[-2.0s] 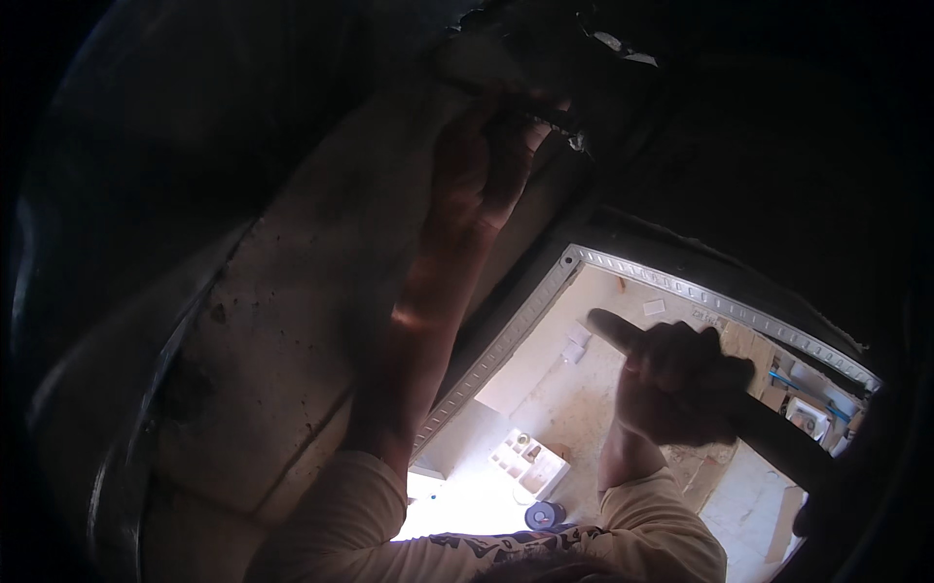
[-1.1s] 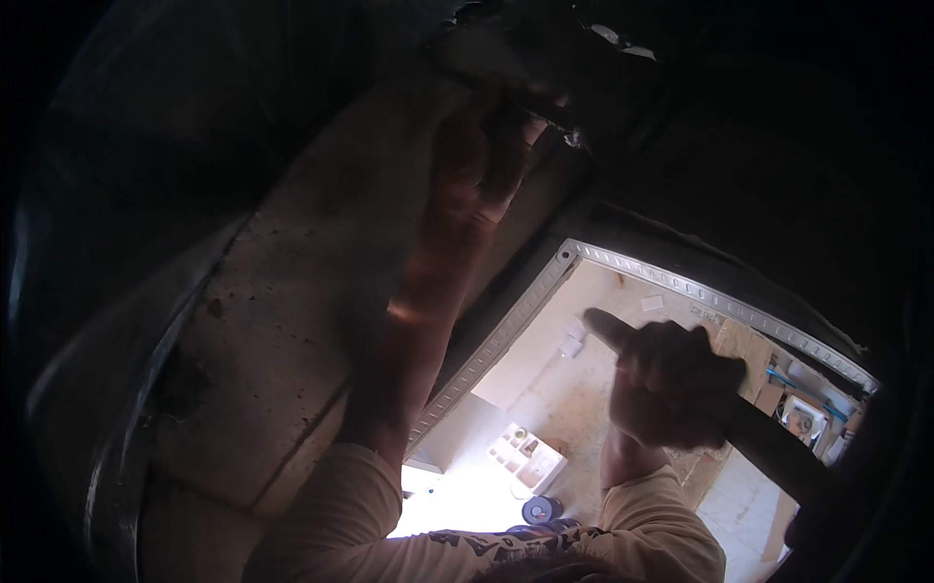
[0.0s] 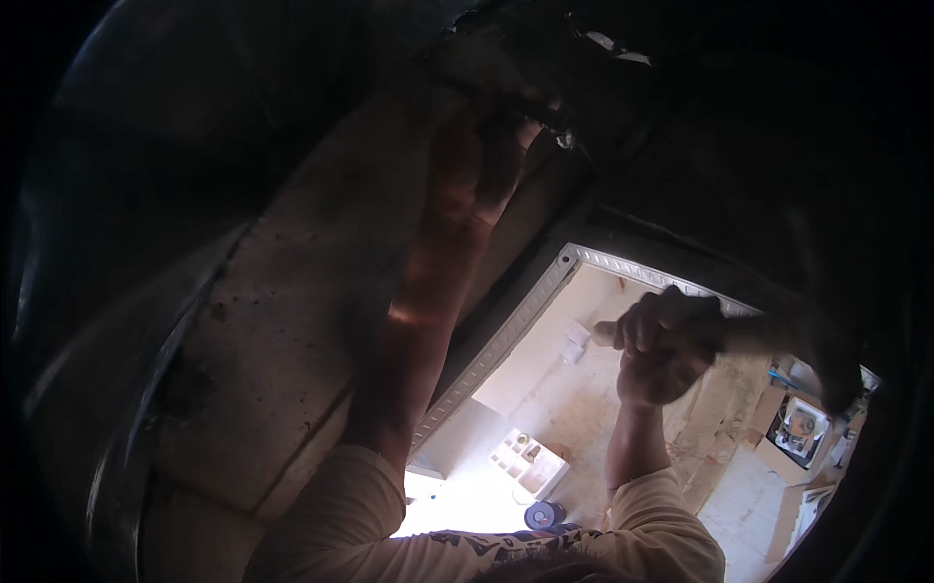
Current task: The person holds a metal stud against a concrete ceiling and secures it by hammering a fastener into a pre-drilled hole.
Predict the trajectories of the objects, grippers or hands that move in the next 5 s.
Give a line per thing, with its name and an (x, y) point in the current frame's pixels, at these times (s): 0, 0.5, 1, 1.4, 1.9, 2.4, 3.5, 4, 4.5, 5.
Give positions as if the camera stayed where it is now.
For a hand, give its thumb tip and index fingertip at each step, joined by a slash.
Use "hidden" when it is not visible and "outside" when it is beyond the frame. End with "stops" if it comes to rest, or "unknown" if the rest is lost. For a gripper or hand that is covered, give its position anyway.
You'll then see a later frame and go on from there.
hammer with wooden handle: (737, 335) (762, 432) (688, 333) (721, 412) (624, 254) (640, 267) (618, 249) (633, 248) (708, 318) (738, 404)
left hand: (487, 87)/(511, 86) (480, 93)/(503, 91) (488, 96)/(508, 98) (473, 95)/(495, 94) (497, 97)/(517, 96) (498, 99)/(515, 92) (479, 99)/(498, 101) (474, 91)/(490, 93) (484, 98)/(499, 101) (476, 102)/(490, 107)
right hand: (683, 345)/(657, 322) (695, 402)/(672, 359) (634, 329)/(617, 319) (654, 351)/(622, 339) (588, 287)/(586, 291) (611, 305)/(601, 297) (597, 294)/(597, 294) (605, 284)/(598, 278) (654, 336)/(639, 306) (675, 401)/(654, 349)

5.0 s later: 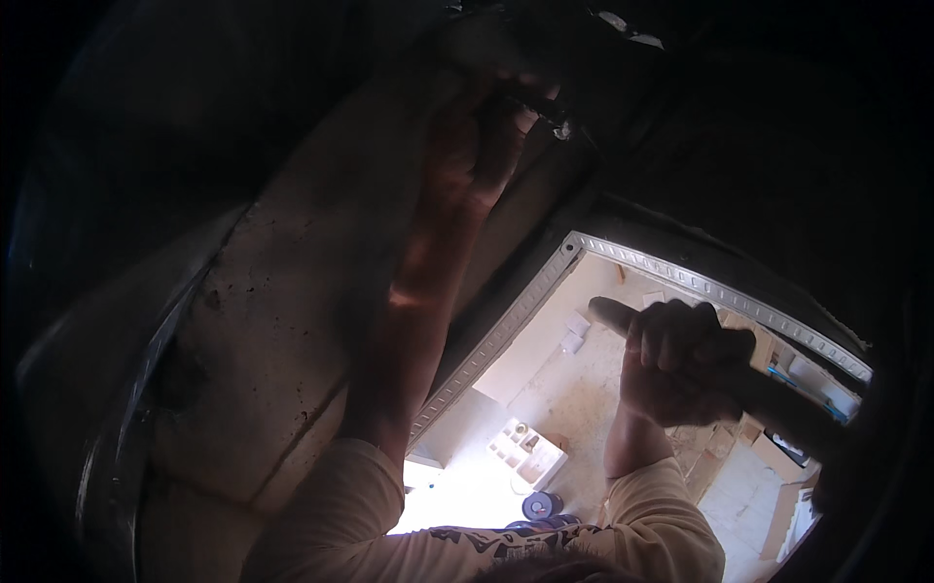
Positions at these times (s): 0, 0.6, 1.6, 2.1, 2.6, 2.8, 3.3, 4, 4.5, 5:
hammer with wooden handle: (762, 396) (618, 235) (622, 254) (666, 253) (671, 273) (704, 276) (704, 311) (752, 345) (784, 408) (753, 384)
ribbed steel chisel: (520, 95) (516, 105) (519, 108) (522, 181) (530, 161) (539, 145) (543, 121) (520, 105) (535, 102) (502, 99)
left hand: (481, 72)/(497, 78) (478, 79)/(491, 81) (485, 82)/(498, 84) (510, 134)/(524, 151) (492, 102)/(511, 115) (497, 98)/(521, 103) (504, 86)/(526, 79) (487, 77)/(507, 63) (495, 67)/(517, 52) (490, 65)/(495, 50)
right hand: (697, 393)/(672, 336) (586, 260)/(591, 262) (605, 282)/(587, 284) (647, 283)/(620, 293) (654, 307)/(623, 308) (684, 312)/(648, 304) (663, 325)/(636, 307) (714, 366)/(675, 322) (724, 374)/(699, 351) (660, 379)/(658, 332)

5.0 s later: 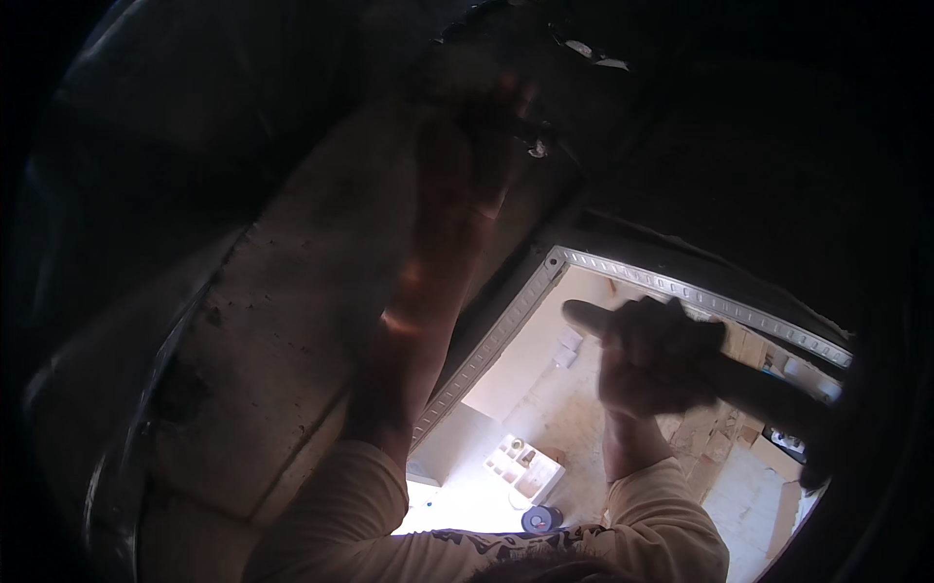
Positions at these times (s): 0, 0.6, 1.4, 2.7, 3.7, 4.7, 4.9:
hammer with wooden handle: (737, 383) (637, 239) (605, 249) (596, 244) (674, 242) (675, 240) (665, 250)
ribbed steel chisel: (492, 120) (512, 115) (501, 119) (493, 121) (515, 124) (528, 178) (538, 180)
left hand: (480, 87)/(485, 73) (505, 89)/(507, 74) (470, 86)/(484, 75) (460, 81)/(478, 67) (471, 107)/(498, 108) (499, 123)/(512, 127) (502, 124)/(520, 127)
right hand: (644, 381)/(643, 338) (617, 269)/(605, 274) (567, 275)/(571, 281) (565, 270)/(570, 270) (652, 267)/(631, 274) (656, 256)/(638, 291) (648, 270)/(625, 284)

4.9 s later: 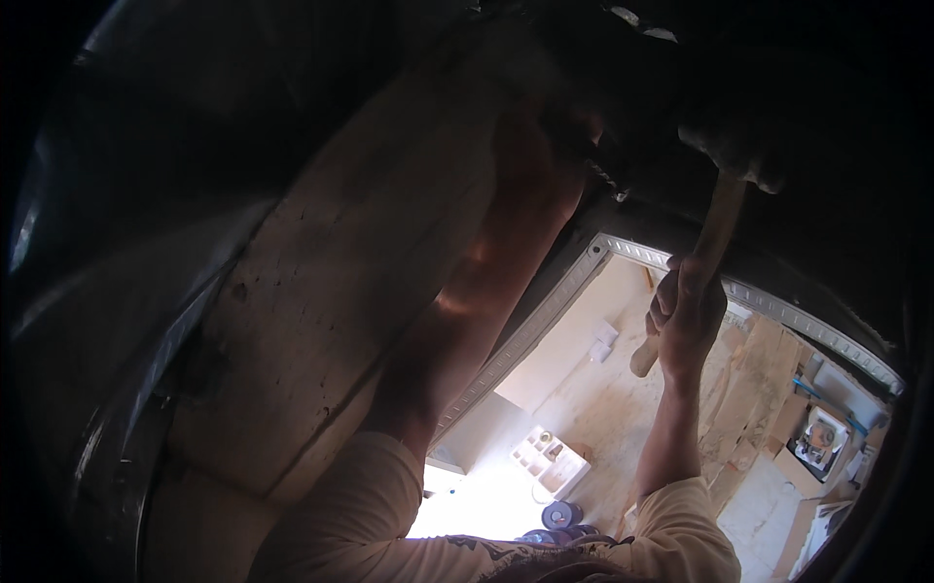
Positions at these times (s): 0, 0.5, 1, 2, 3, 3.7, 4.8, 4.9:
hammer with wooden handle: (715, 233) (716, 247) (760, 219) (713, 228) (782, 238) (794, 315) (778, 247) (787, 251)
ribbed steel chisel: (576, 152) (583, 142) (626, 148) (582, 90) (559, 81) (556, 76) (566, 81) (558, 78)
left hand: (535, 92)/(556, 93) (554, 87)/(579, 98) (625, 143)/(610, 124) (550, 109)/(583, 60) (576, 79)/(563, 49) (580, 81)/(572, 57) (586, 69)/(584, 62) (590, 65)/(579, 62)
right hand: (698, 255)/(670, 270) (654, 267)/(658, 255) (692, 205)/(688, 191) (640, 250)/(656, 237) (721, 285)/(725, 236) (717, 313)/(719, 273) (731, 275)/(715, 250) (742, 277)/(725, 248)

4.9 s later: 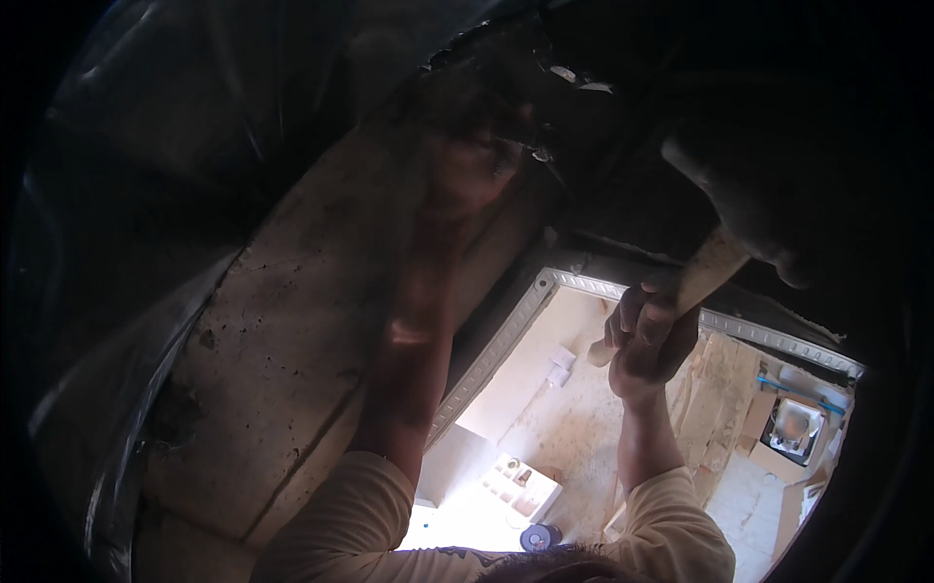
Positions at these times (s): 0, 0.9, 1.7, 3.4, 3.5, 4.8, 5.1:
hammer with wooden handle: (705, 273) (743, 320) (707, 303) (589, 268) (594, 267) (583, 272) (677, 360)
ribbed steel chisel: (496, 137) (495, 124) (476, 147) (474, 156) (481, 157) (460, 159) (463, 156)
left hand: (525, 123)/(515, 121) (526, 115)/(515, 102) (509, 118)/(486, 124) (505, 134)/(492, 125) (502, 133)/(490, 124) (488, 136)/(468, 129) (486, 133)/(467, 137)
right hand: (662, 302)/(648, 277) (685, 332)/(674, 287) (658, 335)/(640, 300) (579, 309)/(586, 293) (573, 298)/(583, 282) (558, 302)/(572, 287) (572, 327)/(582, 302)

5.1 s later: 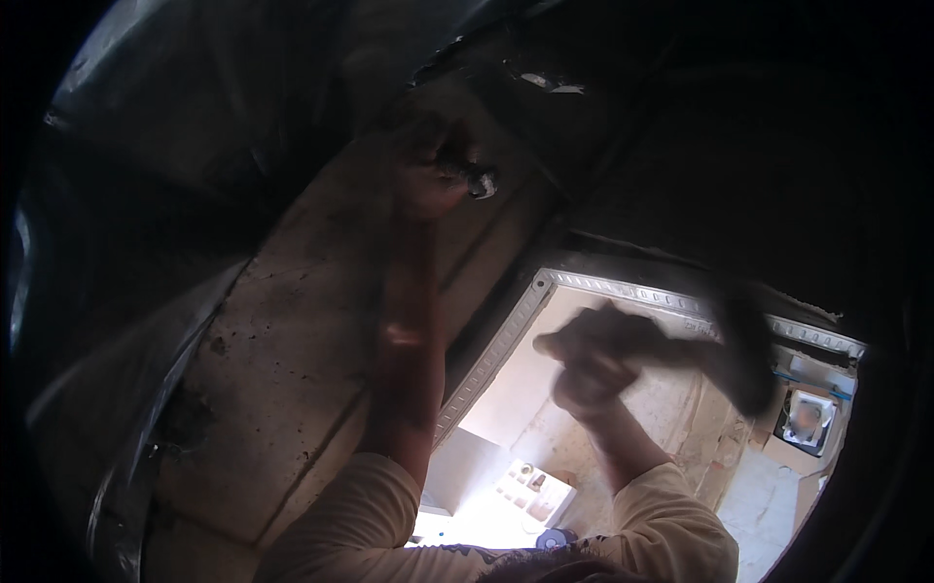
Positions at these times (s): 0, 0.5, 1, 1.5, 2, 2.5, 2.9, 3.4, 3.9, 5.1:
hammer with wooden handle: (668, 353) (562, 278) (565, 275) (636, 274) (652, 279) (715, 287) (762, 337) (620, 259) (652, 250) (674, 299)
ribbed steel chisel: (450, 163) (452, 165) (453, 160) (479, 170) (509, 161) (506, 160) (494, 153) (493, 148) (488, 146) (497, 153)
left hand: (471, 139)/(451, 144) (471, 140)/(450, 141) (466, 137)/(448, 148) (507, 141)/(493, 144) (544, 136)/(516, 152) (541, 127)/(519, 149) (525, 119)/(508, 142) (522, 127)/(502, 115) (520, 129)/(503, 107) (521, 133)/(511, 117)
right hand: (560, 324)/(570, 299) (551, 304)/(563, 286) (543, 302)/(559, 278) (604, 302)/(598, 311) (617, 305)/(611, 316) (674, 311)/(658, 297) (734, 353)/(713, 307) (586, 291)/(610, 275) (617, 284)/(629, 271) (610, 296)/(614, 279)

